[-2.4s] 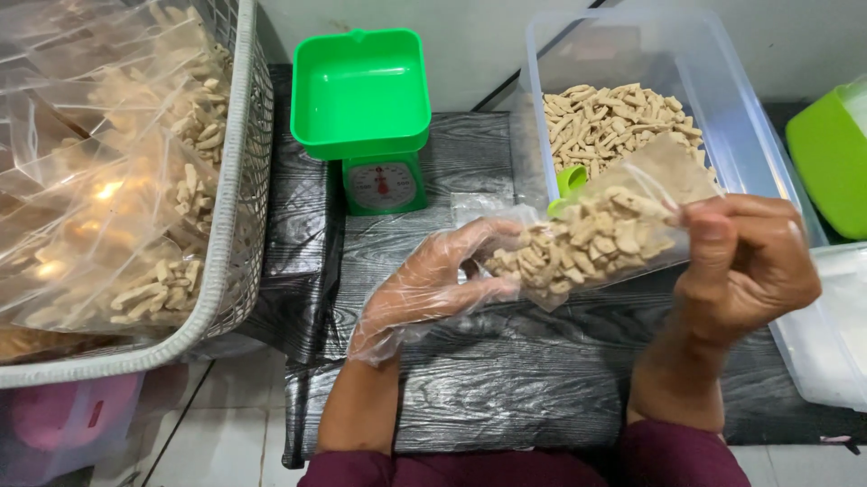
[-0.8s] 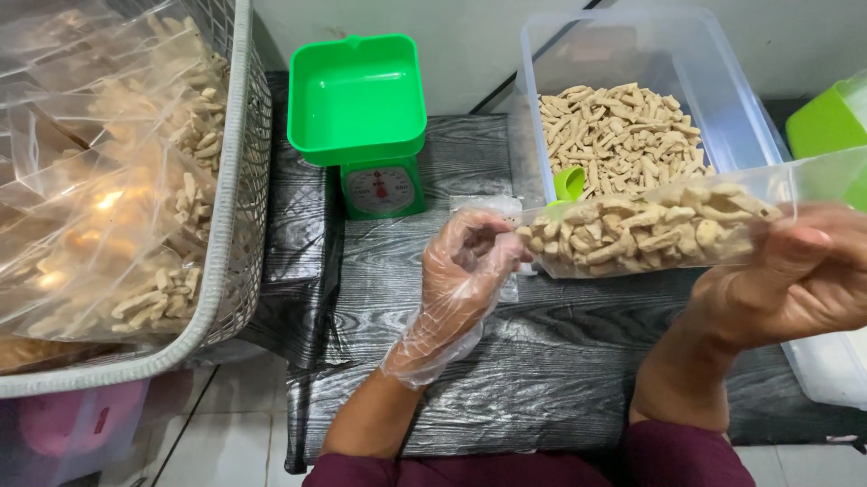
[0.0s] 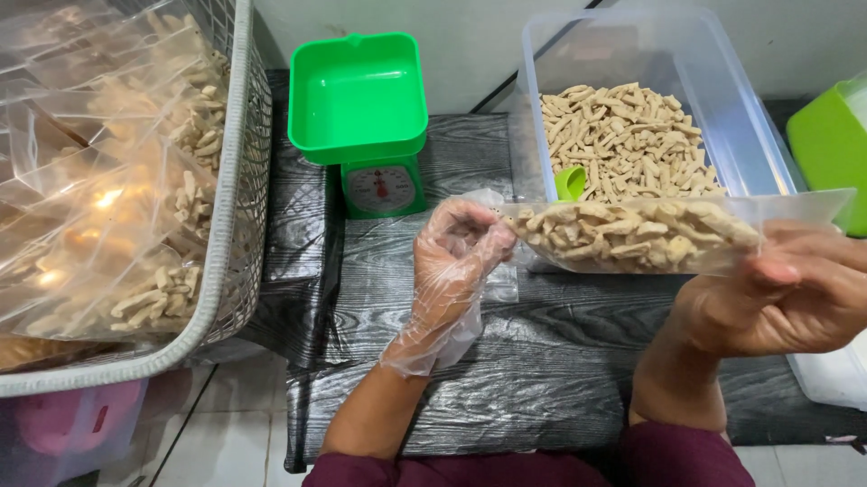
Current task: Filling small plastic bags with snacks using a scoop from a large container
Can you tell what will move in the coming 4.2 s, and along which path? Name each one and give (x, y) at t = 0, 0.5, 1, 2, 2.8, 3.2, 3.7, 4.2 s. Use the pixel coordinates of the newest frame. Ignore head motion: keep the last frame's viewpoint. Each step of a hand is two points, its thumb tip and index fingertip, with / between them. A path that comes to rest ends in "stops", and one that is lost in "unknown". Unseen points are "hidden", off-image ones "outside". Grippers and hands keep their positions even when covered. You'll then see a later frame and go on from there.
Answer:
clear plastic bag full of snacks: (650, 233) (656, 234) (656, 235) (656, 236) (647, 225) (623, 235) (608, 235) (568, 250)
left hand: (510, 234)/(493, 229) (520, 235)/(524, 232) (521, 237)/(522, 236) (520, 245)/(539, 232) (550, 287)/(491, 197) (578, 265)/(537, 207) (547, 273)/(528, 199) (582, 282)/(522, 215)
right hand: (782, 258)/(777, 271) (798, 256)/(791, 265) (804, 250)/(791, 270) (788, 240)/(787, 249) (778, 234)/(773, 247) (692, 237)/(704, 258) (674, 224)/(684, 245) (584, 261)/(606, 264)

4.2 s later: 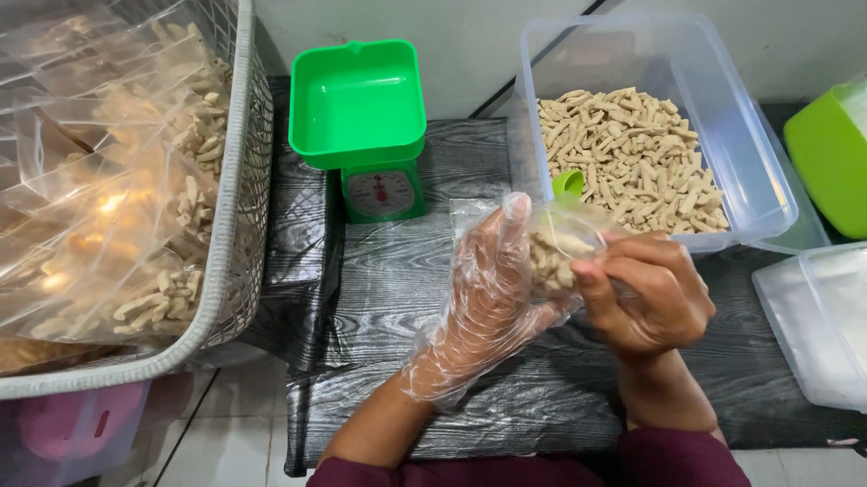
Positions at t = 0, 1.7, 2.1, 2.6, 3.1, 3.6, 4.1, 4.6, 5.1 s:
clear plastic bag full of snacks: (564, 252) (365, 65) (357, 76) (356, 78) (345, 55) (360, 46) (361, 46) (355, 50) (355, 61)
lime green plastic scoop: (568, 185) (568, 185) (568, 185) (568, 185) (568, 185) (572, 208) (601, 176) (635, 165) (643, 165)
left hand: (578, 284)/(518, 217) outside outside outside (400, 36)/outside (422, 29)/outside (404, 19)/outside (385, 26)/outside (386, 40)/outside
right hand: (580, 263)/(602, 265) outside (365, 2)/outside outside (502, 28)/(489, 27) (571, 234)/(562, 196) (606, 166)/(593, 170) (674, 111)/(650, 143) (699, 100)/(673, 128)

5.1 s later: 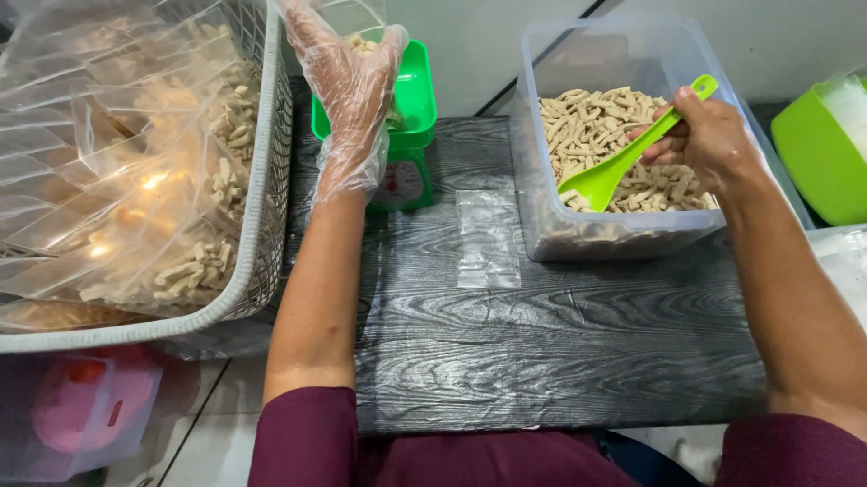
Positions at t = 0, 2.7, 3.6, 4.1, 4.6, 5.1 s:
clear plastic bag full of snacks: (366, 54) (364, 63) (371, 64) (363, 64) (365, 72) (362, 72)
lime green plastic scoop: (631, 152) outside (572, 189) stops
left hand: (394, 35)/outside (384, 23)/outside (403, 24)/outside (384, 20)/outside (332, 38)/(258, 3) (303, 25)/(307, 16)
right hand: (680, 90)/(657, 117) outside (390, 55)/(401, 26) unknown

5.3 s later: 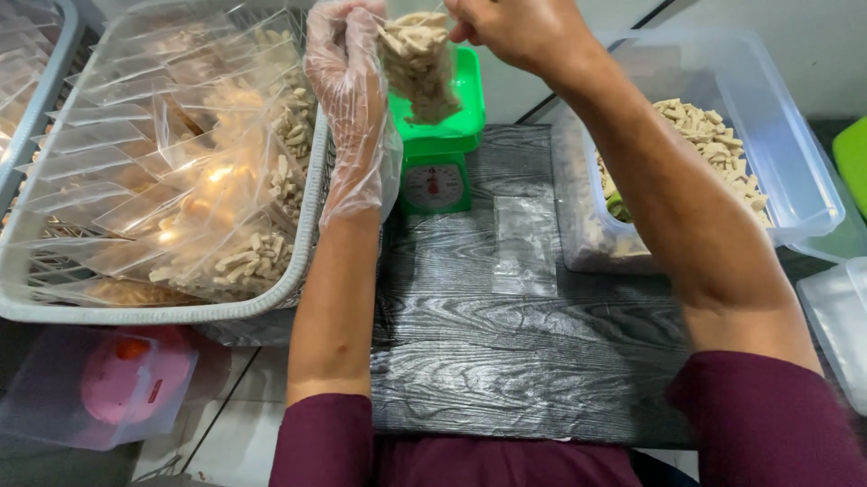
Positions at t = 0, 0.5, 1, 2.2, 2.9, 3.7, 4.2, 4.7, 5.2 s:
clear plastic bag full of snacks: (420, 65) (464, 218) (468, 248) (466, 257) (457, 264) (401, 194) (337, 114) (296, 63) hidden
left hand: (359, 12)/(366, 15) (428, 199)/(434, 196) (468, 263)/(449, 223) (456, 240)/(454, 241) (435, 244)/(427, 226) (414, 280)/(408, 252) (462, 300)/(464, 283) (446, 296)/(455, 286) (439, 297)/(447, 293)
right hand: (456, 4)/(464, 37) (505, 203)/(500, 198) (496, 245)/(492, 223) (482, 243)/(480, 236) (471, 256)/(473, 241) (429, 157)/(424, 154) unknown

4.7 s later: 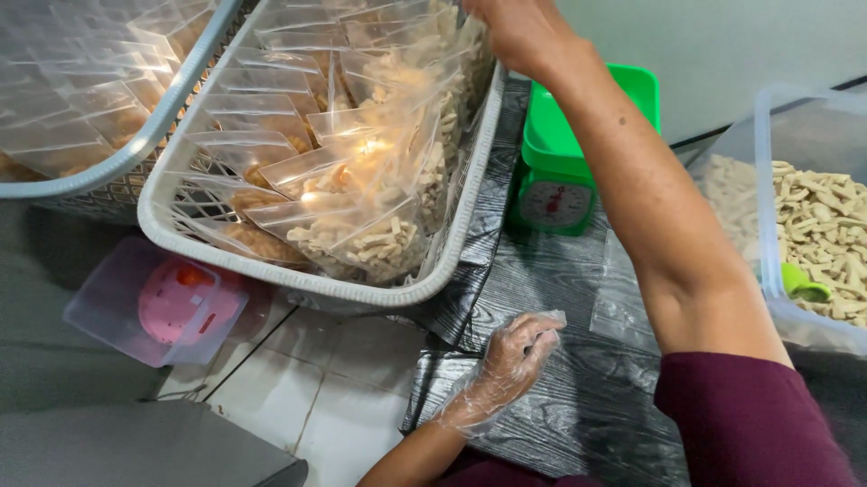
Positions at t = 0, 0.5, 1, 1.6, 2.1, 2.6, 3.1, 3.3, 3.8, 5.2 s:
small clear plastic bag: (623, 291) (623, 291) (638, 292) (638, 303) (654, 321) (707, 340) (725, 338) (713, 307) (733, 283) (720, 285)
lime green plastic scoop: (802, 283) (802, 283) (802, 283) (802, 283) (802, 283) (802, 283) (802, 283) (802, 283) (778, 286) (847, 294)
left hand: (552, 333)/(562, 325) (540, 331)/(547, 328) (540, 321)/(547, 322) (615, 347)/(552, 272) (651, 349)/(648, 268) (727, 419)/(703, 282) (739, 383)/(748, 315) (739, 361)/(726, 266) (747, 337)/(734, 235) (726, 334)/(733, 239)
right hand: (490, 24)/(489, 20) (533, 117)/(519, 83) (602, 345)/(603, 310) (734, 292)/(700, 283) (704, 307)/(678, 281) (757, 362)/(714, 350) (742, 368)/(770, 377) (810, 346)/(865, 291) (787, 291)/(779, 267) outside/(865, 293)

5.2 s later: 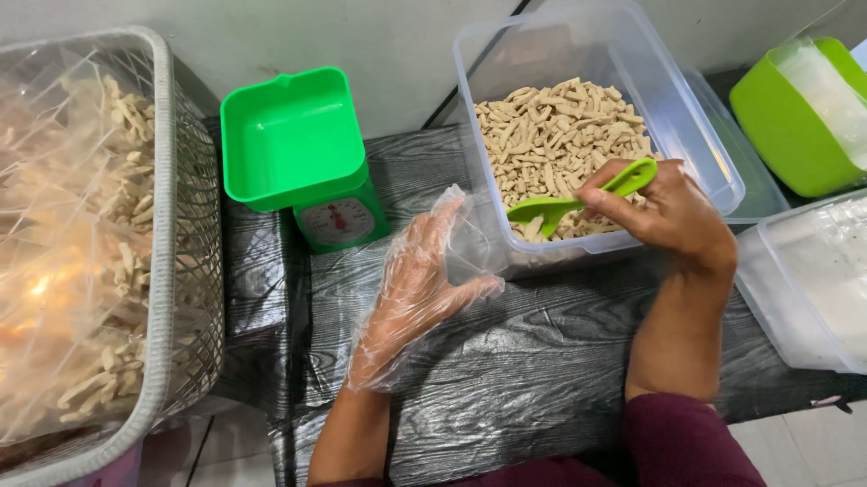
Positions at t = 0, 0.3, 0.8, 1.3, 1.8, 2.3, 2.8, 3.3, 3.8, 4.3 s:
lime green plastic scoop: (580, 200) (577, 198) (598, 178) (626, 164) (639, 162) (613, 220) (542, 268) (535, 168) (580, 202) (592, 177)
left hand: (497, 287)/(464, 199) (496, 288)/(460, 200) (496, 285)/(460, 196) (495, 284)/(458, 196) (495, 278)/(456, 194) (498, 276)/(452, 191) (494, 266)/(440, 186) (488, 260)/(445, 189) (490, 267)/(449, 193) (489, 270)/(449, 191)
right hand: (585, 198)/(577, 200) (581, 186)/(577, 186) (621, 139)/(610, 150) (685, 119)/(680, 127) (731, 115)/(698, 139) (653, 204)/(642, 204) (550, 312)/(557, 297) (547, 180)/(536, 171) (604, 190)/(581, 200) (628, 118)/(606, 148)

